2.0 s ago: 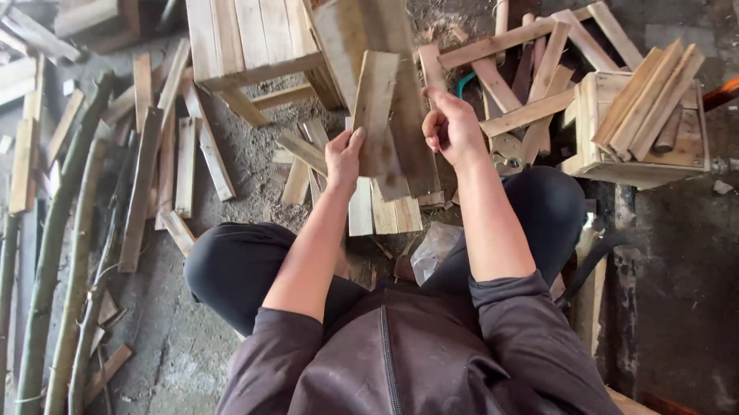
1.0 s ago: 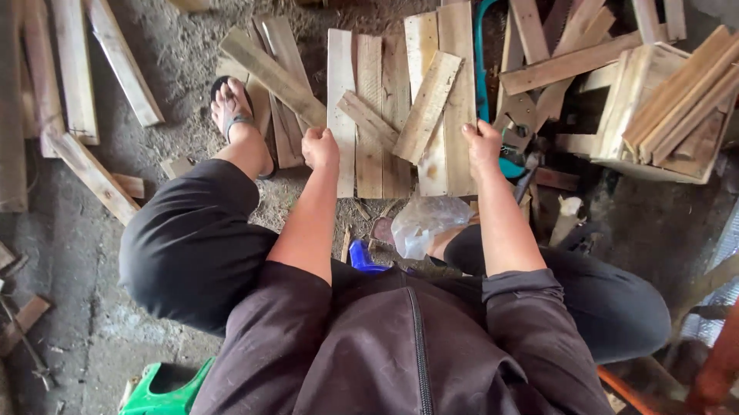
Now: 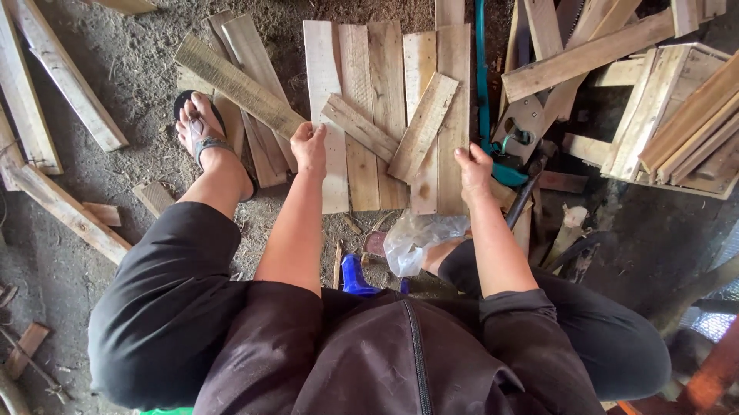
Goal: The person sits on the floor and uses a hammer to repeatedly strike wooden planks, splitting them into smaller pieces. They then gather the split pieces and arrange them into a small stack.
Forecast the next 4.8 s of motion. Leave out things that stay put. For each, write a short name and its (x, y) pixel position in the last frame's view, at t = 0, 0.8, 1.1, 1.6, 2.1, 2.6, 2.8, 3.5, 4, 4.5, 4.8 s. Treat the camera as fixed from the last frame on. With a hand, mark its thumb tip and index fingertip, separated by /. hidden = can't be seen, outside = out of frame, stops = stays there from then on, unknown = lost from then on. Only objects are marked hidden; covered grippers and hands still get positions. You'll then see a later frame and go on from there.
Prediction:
left hand: (322, 125)/(320, 128) (323, 132)/(318, 140) (323, 132)/(318, 141) (326, 131)/(321, 133) (332, 130)/(318, 123) (417, 167)/(406, 131) (419, 170)/(407, 126) (422, 174)/(406, 127) (418, 171)/(406, 124) (411, 165)/(402, 122) (412, 140)/(404, 133)
right hand: (457, 150)/(458, 144) (448, 156)/(449, 149) (445, 156)/(448, 147) (439, 158)/(444, 148) (439, 160)/(448, 149) (419, 165)/(459, 136) (416, 167)/(466, 130) (418, 170)/(451, 123) (421, 167)/(465, 124) (439, 151)/(465, 132) (458, 145)/(476, 127)

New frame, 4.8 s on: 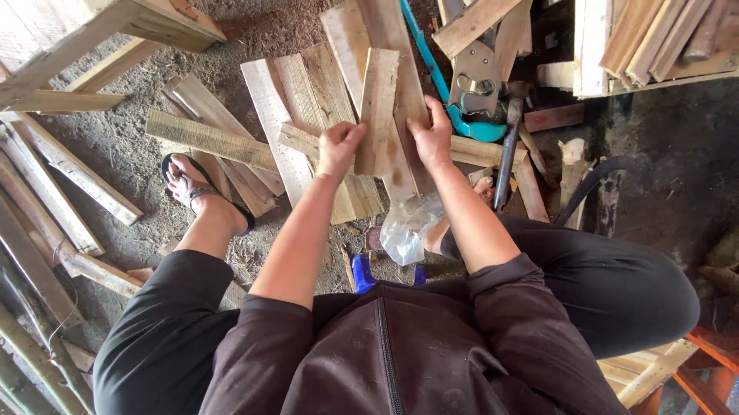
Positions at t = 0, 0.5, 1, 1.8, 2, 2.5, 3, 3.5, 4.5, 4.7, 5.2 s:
two joined wooden planks with a short diagonal slat: (381, 101) (322, 131) (275, 126) (328, 132) (331, 130) (317, 149) (344, 148) (336, 159) (364, 169) (355, 168) (329, 152)
claw hammer with dark handle: (510, 141) (510, 141) (510, 141) (510, 141) (510, 141) (510, 141) (510, 141) (515, 143) (528, 142) (503, 123) (436, 118)
left hand: (362, 133)/(356, 128) (302, 124)/(297, 100) (222, 155)/(254, 114) (334, 164)/(303, 139) (366, 194)/(302, 135) (311, 216)/(334, 143) (327, 193)/(363, 156) (298, 181)/(347, 168) (330, 183)/(347, 175) (320, 184)/(337, 179) (267, 177)/(287, 179)
right hand: (409, 122)/(422, 98) (365, 156)/(375, 118) (362, 202)/(335, 168) (370, 187)/(368, 141) (366, 190)/(363, 142) (356, 201)/(348, 157) (402, 154)/(395, 130) (482, 162)/(492, 152) (495, 176)/(502, 173) (479, 166)/(489, 165) (422, 162)/(434, 159)

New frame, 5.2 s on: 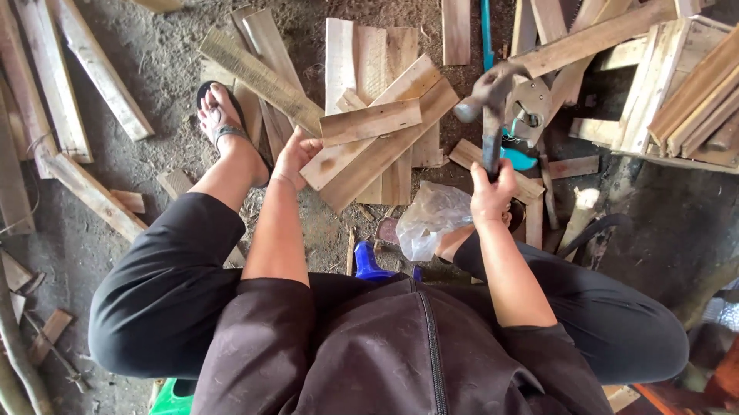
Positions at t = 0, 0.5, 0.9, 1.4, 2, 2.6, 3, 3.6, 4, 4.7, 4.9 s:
two joined wooden planks with a short diagonal slat: (376, 131) (378, 135) (420, 154) (405, 137) (276, 138) (183, 122) (249, 113) (262, 92) (254, 84) (250, 91) (256, 93)
claw hammer with dark handle: (492, 129) (474, 130) (526, 135) (522, 140) (575, 278) (406, 174) (329, 123) (265, 100) (238, 100) (219, 103) (222, 99)
left hand: (309, 136)/(326, 144) (336, 170)/(333, 155) (371, 178)/(369, 165) (356, 177)/(353, 164) (200, 236)/(161, 213) (142, 209)/(124, 207) (224, 167)/(219, 159) (220, 129)/(210, 131) (257, 137)/(204, 118) (223, 140)/(195, 135) (223, 152)/(201, 152)
right hand: (475, 163)/(487, 163) (451, 177)/(462, 170) (491, 175)/(500, 176) (492, 172)/(494, 178) (493, 254)/(495, 250) (412, 201)/(414, 205) (349, 159)/(354, 158) (292, 129)/(303, 123) (274, 124)/(276, 107) (261, 124)/(251, 99) (262, 121)/(254, 95)

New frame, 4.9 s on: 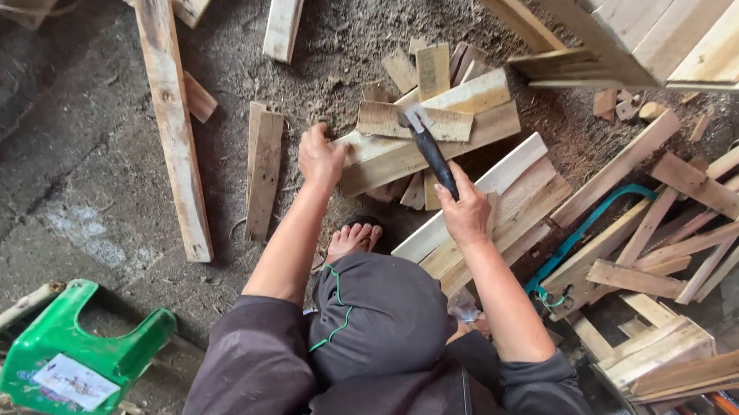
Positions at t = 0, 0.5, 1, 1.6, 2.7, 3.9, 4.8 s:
two joined wooden planks with a short diagonal slat: (425, 131) (418, 136) (433, 136) (432, 135) (435, 138) (439, 139) (407, 149)
claw hammer with dark handle: (430, 148) (432, 151) (454, 145) (455, 150) (464, 155) (457, 146) (481, 174)
left hand: (346, 147)/(325, 128) (346, 142)/(342, 137) (375, 119)/(356, 113) (378, 116)/(353, 110) (382, 117)/(358, 109) (375, 117)/(356, 109) (343, 138)/(336, 132)
right hand: (436, 187)/(451, 163) (438, 190)/(452, 168) (454, 185)/(473, 160) (456, 188)/(476, 162) (462, 197)/(481, 171) (463, 186)/(480, 156) (477, 213)/(489, 188)

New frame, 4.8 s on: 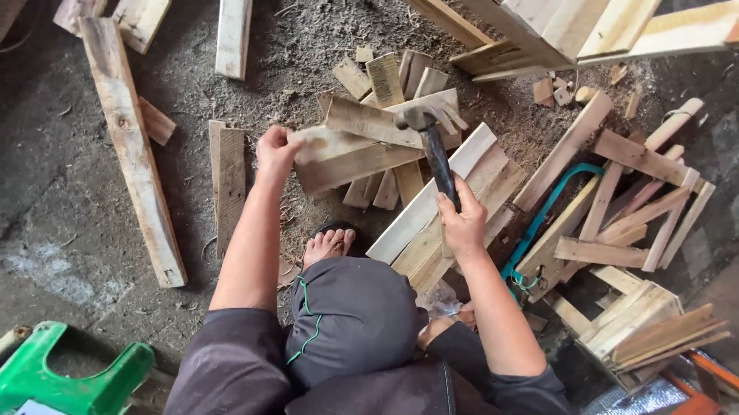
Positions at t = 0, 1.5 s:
two joined wooden planks with a short diagonal slat: (369, 144) (388, 147)
claw hammer with dark handle: (438, 158) (460, 180)
left hand: (306, 139)/(298, 134) (356, 158)/(358, 149)
right hand: (438, 195)/(446, 170) (458, 217)/(463, 206)

